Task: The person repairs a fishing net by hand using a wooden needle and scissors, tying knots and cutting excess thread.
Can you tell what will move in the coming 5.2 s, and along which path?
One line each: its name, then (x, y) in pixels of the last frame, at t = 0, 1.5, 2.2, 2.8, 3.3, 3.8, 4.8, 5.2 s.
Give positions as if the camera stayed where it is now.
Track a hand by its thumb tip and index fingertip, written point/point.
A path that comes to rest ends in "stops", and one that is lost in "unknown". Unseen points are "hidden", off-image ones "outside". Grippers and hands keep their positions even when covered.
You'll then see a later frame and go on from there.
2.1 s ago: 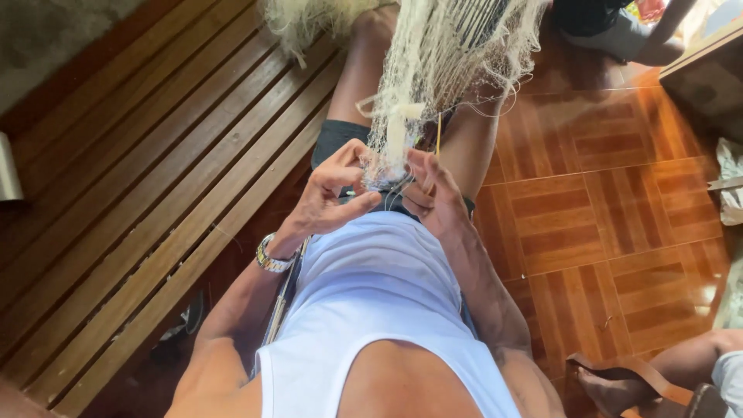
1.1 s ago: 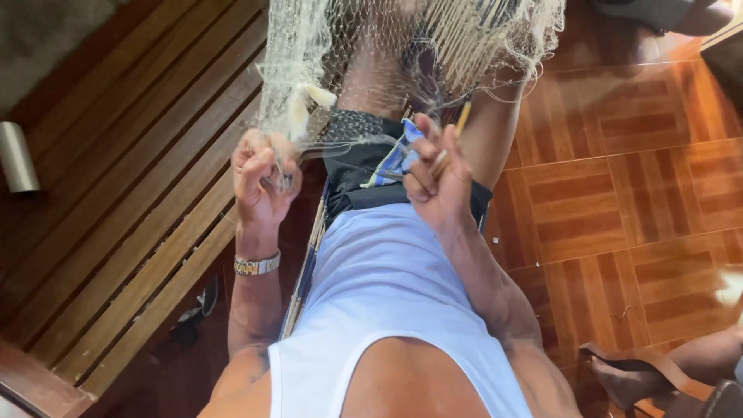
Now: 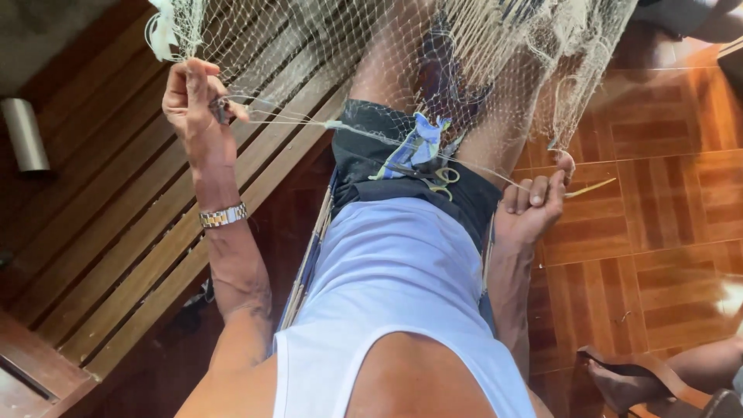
white fishing net: (383, 64) (438, 36) (446, 26) (440, 57) (433, 59) (406, 80) (392, 80) (394, 74)
wooden netting needle: (580, 190) (585, 189) (556, 170) (531, 167) (494, 157) (496, 167) (523, 174) (534, 175)
left hand: (193, 69)/(212, 78) outside outside (363, 101)/(384, 123) (392, 84)/(408, 82) (305, 101)/(326, 101) (259, 100)/(280, 93) (259, 102)/(284, 100)
right hand: (559, 174)/(566, 159) (563, 179)/(573, 158) (532, 161)/(555, 138) (505, 162)/(527, 138) (473, 165)/(467, 148) (476, 186)/(465, 186) (507, 172)/(488, 173) (518, 173)/(499, 168)

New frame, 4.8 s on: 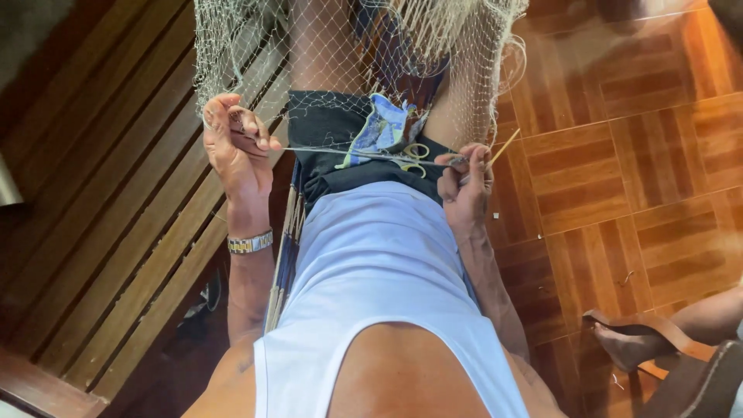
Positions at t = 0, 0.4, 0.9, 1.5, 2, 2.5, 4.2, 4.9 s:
white fishing net: (348, 70) (350, 63) (368, 63) (382, 53) (388, 41) (414, 25) (393, 10) (406, 1)
wooden netting needle: (499, 152) (511, 152) (525, 155) (528, 131) (545, 106) (591, 91) hidden hidden
left hand: (211, 108)/(233, 98) (209, 110)/(237, 105) (251, 118)/(273, 111) (258, 101)/(276, 94) (277, 88)/(283, 82) (326, 92)/(341, 89) (322, 61)/(310, 5) (353, 69)/(353, 24)
right hand: (483, 152)/(464, 155) (494, 151)/(475, 149) (511, 148)/(492, 142) (514, 123)/(497, 117) (524, 98)/(514, 92) (570, 77)/(563, 69) outside outside

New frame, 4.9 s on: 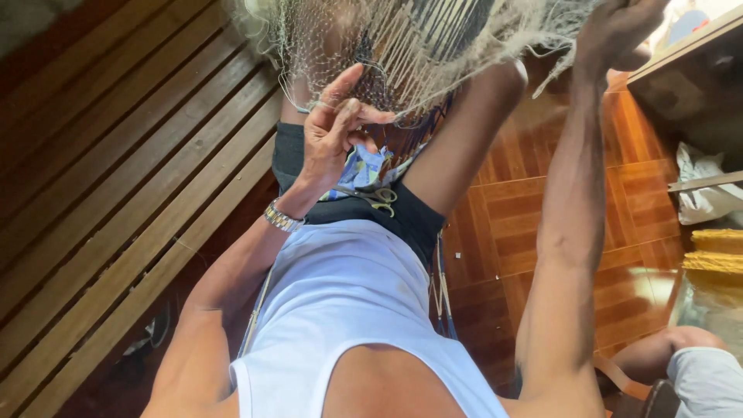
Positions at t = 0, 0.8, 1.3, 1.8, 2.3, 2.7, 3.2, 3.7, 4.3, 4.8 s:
white fishing net: (401, 56) (391, 111) (361, 119) (353, 116) (350, 119) (334, 118) (319, 112) (311, 113) (318, 132) (318, 131)
wooden netting needle: hidden (509, 164) (490, 183) (430, 185) (428, 149) (431, 162) (402, 169) (326, 183) (333, 192) (333, 192)
left hand: (356, 107)/(358, 70) (316, 139)/(320, 125) (293, 150)/(299, 141) (287, 146)/(298, 141) (286, 144)/(296, 144) (236, 133)/(249, 127) (229, 128)/(241, 121) (213, 127)/(225, 119) (220, 134)/(232, 132) (218, 126)/(223, 117)
right hand: outside (498, 159)/(490, 161) (476, 179)/(469, 180) (419, 184)/(394, 180) (401, 153)/(376, 144) (396, 164)/(390, 165) (381, 180)/(380, 178) (339, 188)/(332, 178) (370, 189)/(363, 178) (391, 212)/(385, 200)

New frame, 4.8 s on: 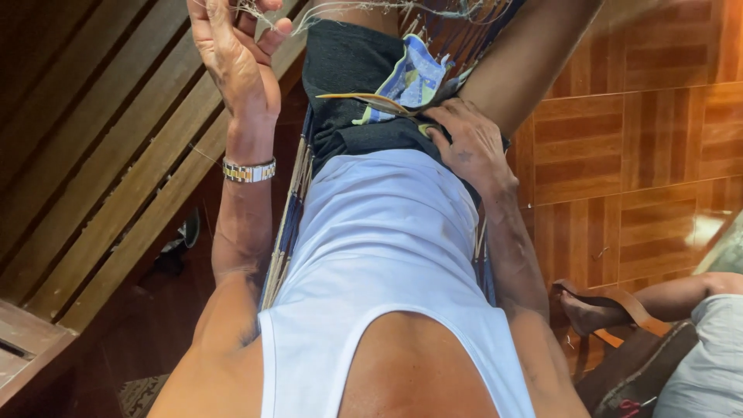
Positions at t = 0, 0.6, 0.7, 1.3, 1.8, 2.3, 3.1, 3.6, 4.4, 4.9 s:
white fishing net: (348, 9) outside (358, 1) outside outside outside outside outside (416, 5) (419, 8)
scissors with pale yellow handles: (420, 121) (448, 145) (457, 146) (417, 35) (402, 25) (452, 39) (478, 30) (449, 42) (468, 59) (461, 55)
left hand: outside outside outside outside outside (327, 12)/(349, 6) (361, 38)/(361, 40) (356, 39)/(353, 20) (403, 59)/(403, 59) (411, 64)/(401, 79)
right hand: (431, 130)/(426, 114) (468, 158)/(464, 133) (474, 167)/(473, 136) (412, 44)/(420, 18) (388, 36)/(415, 15) (401, 61)/(428, 43) (427, 45)/(459, 25) (414, 56)/(438, 32) (423, 79)/(444, 64) (417, 72)/(442, 55)

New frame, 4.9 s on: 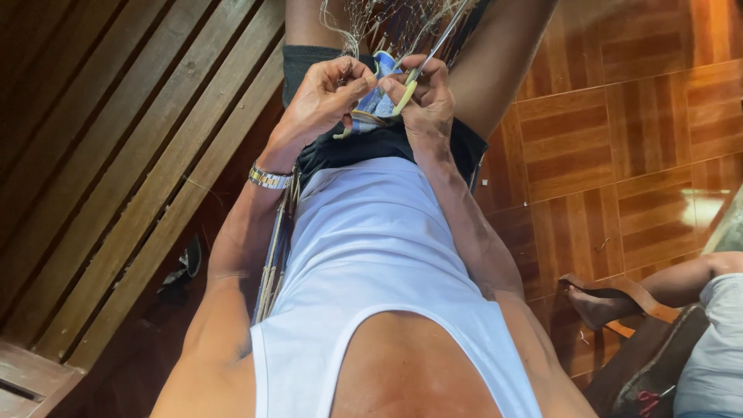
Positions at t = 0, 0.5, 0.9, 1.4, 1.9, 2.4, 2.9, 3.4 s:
white fishing net: (377, 26) (370, 28) (366, 31) (343, 32) (344, 31) (350, 32) (352, 31) (356, 35)
scissors with pale yellow handles: (424, 64) (426, 70) (427, 69) (401, 90) (370, 138) (369, 134) (370, 136) (363, 133)
left hand: (375, 78)/(369, 92) (357, 56)/(356, 67) (326, 52)/(333, 56) (304, 53)/(319, 50) (302, 55)/(315, 55) (307, 55)/(322, 56) (300, 62)/(304, 58) (319, 75)/(331, 76)
right hand: (384, 84)/(406, 66) (388, 86)/(411, 67) (390, 84)/(413, 67) (375, 107)/(389, 81) (361, 169)/(359, 143) (358, 162)/(356, 145) (357, 162)/(357, 143) (350, 157)/(353, 134)

